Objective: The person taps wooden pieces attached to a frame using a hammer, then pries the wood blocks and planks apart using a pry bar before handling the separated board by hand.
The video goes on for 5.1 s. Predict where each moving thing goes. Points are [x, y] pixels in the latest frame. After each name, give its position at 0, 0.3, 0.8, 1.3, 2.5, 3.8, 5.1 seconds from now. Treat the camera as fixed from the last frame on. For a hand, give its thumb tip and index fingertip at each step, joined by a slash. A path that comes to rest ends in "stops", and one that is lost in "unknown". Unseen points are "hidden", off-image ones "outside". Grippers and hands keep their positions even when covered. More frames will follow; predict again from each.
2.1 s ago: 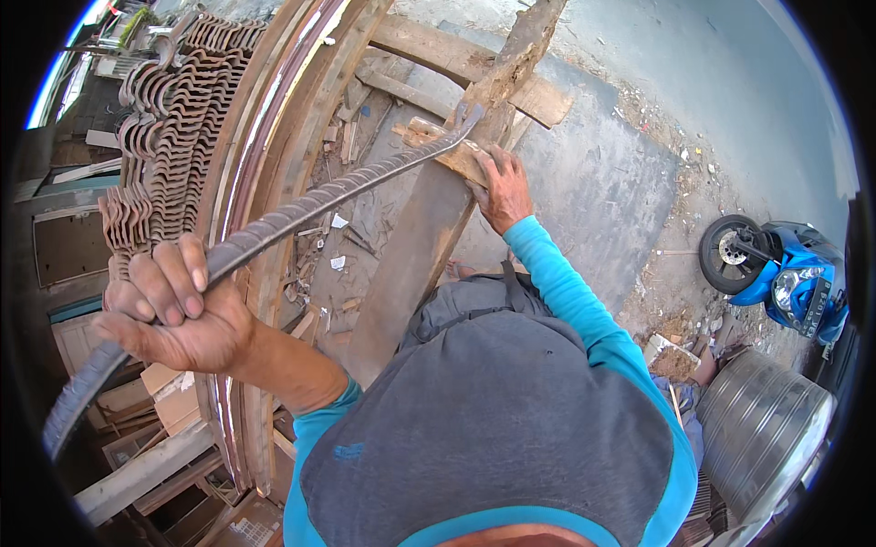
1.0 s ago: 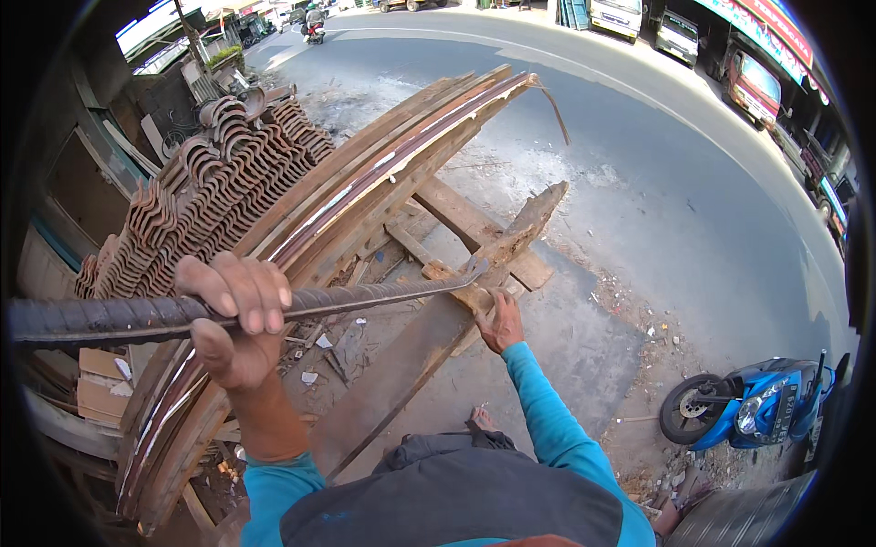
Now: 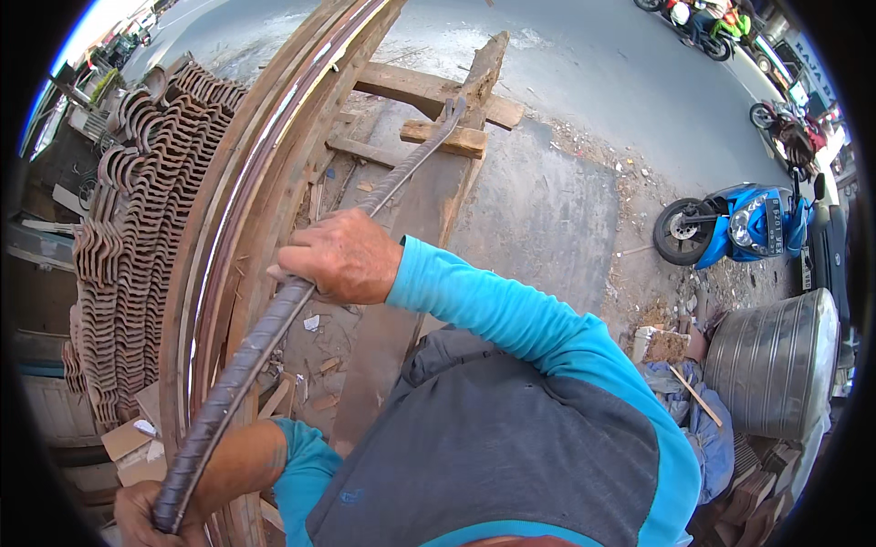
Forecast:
ribbed steel pry bar: [292, 301] [333, 322] [405, 262] [421, 286] [381, 217] [399, 58] [470, 100]
right hand: [282, 270]/[306, 255] [327, 323]/[328, 312] [461, 95]/[470, 93] [458, 92]/[453, 92] [448, 148]/[450, 128] [459, 71]/[457, 60] [471, 73]/[478, 69]

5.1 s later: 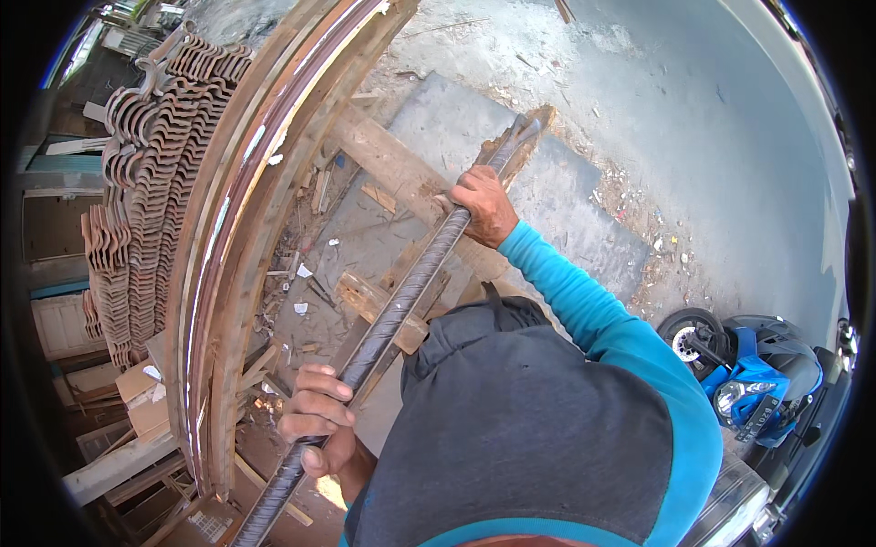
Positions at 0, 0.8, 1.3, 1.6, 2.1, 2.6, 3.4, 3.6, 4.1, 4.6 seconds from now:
ribbed steel pry bar: [401, 304] [373, 310] [391, 322] [386, 322] [385, 325] [386, 317] [389, 308] [387, 303] [389, 314] [381, 305]
short wooden block: [381, 312] [381, 312] [381, 312] [381, 312] [381, 312] [381, 312] [403, 282] [414, 283] [500, 276] [495, 259]
left hand: [311, 461]/[327, 431] [285, 394]/[310, 382] [322, 376]/[335, 363] [323, 378]/[337, 365] [331, 374]/[341, 359] [340, 363]/[349, 345] [374, 406]/[376, 370] [342, 383]/[320, 363] [339, 389]/[324, 378] [333, 381]/[320, 373]
right hand: [443, 209]/[456, 202] [455, 211]/[448, 199] [433, 271]/[418, 246] [423, 289]/[407, 269] [416, 308]/[405, 275] [405, 345]/[410, 286] [437, 321]/[436, 269] [444, 323]/[443, 267] [527, 319]/[534, 271] [519, 307]/[528, 259]

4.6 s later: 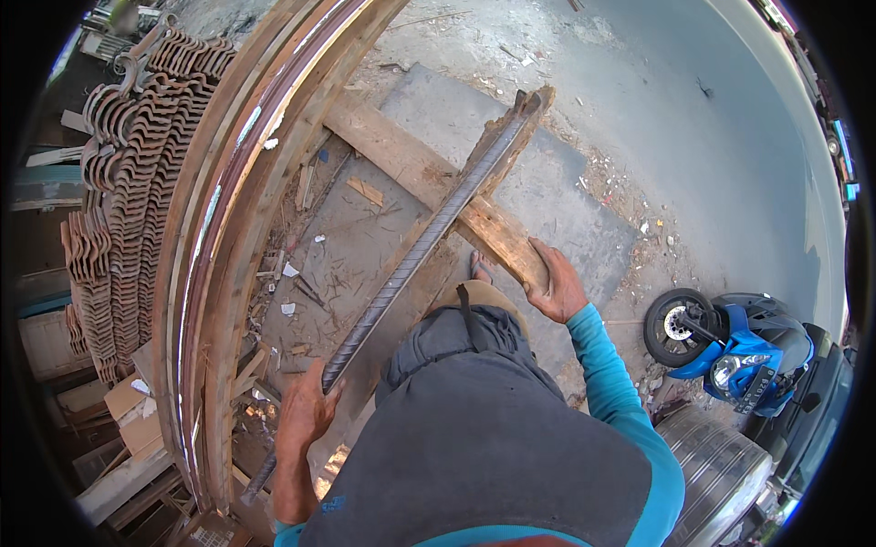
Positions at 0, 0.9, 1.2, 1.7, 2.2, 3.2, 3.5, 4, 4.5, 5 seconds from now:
ribbed steel pry bar: [386, 297] [411, 320] [414, 332] [427, 340] [418, 343] [402, 361] [396, 370] [311, 354] [201, 249] [200, 224]
short wooden block: [506, 242] [539, 204] [526, 159] [376, 130] [368, 150] stops
long wooden plank with a rotted end: [387, 328] [387, 328] [387, 328] [387, 328] [387, 328] [387, 328] [387, 328] [387, 328] [387, 328] [356, 394]
left hand: [343, 380]/[328, 372] [387, 402]/[377, 390] [395, 408]/[385, 400] [408, 419]/[391, 413] [396, 411]/[381, 398] [371, 423]/[344, 409] [366, 420]/[346, 414] [276, 400]/[259, 395] [282, 392]/[263, 391] [327, 399]/[319, 401]
right hand: [531, 290]/[537, 241] [551, 249]/[568, 208] [537, 201]/[554, 164] [394, 147]/[401, 112] [403, 286]/[385, 250] [410, 344]/[385, 322] [419, 338]/[405, 317] [360, 316]/[351, 294] [188, 269]/[185, 258] [212, 324]/[191, 309]

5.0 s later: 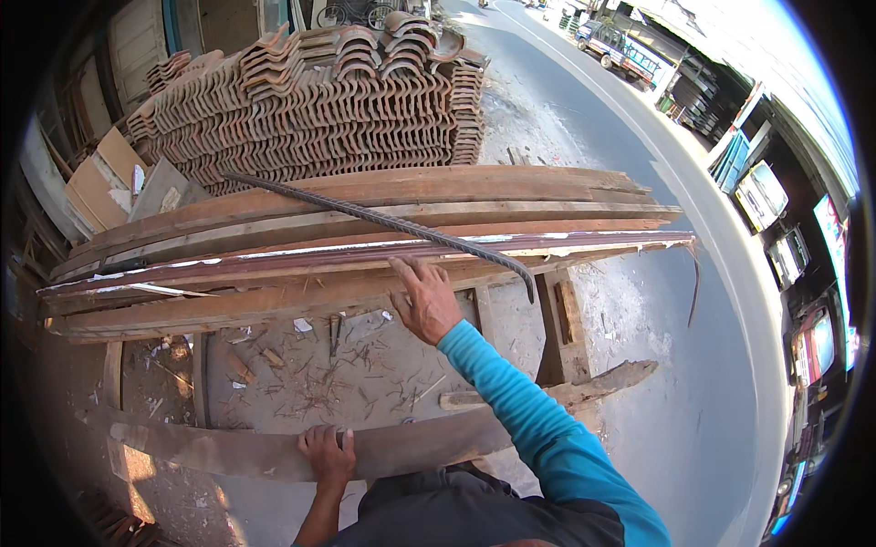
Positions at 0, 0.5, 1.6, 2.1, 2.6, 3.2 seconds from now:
long wooden plank with a rotted end: [370, 453] [371, 433] [269, 462] [317, 472] [304, 478] [299, 472]
left hand: [351, 436]/[336, 430] [357, 428]/[336, 424] [115, 294]/[114, 288] [140, 261]/[135, 260] [140, 264]/[133, 258] [123, 245]/[123, 229]
right hand: [393, 290]/[396, 259] [496, 482]/[508, 472] [315, 440]/[335, 432] [310, 442]/[327, 436] stops

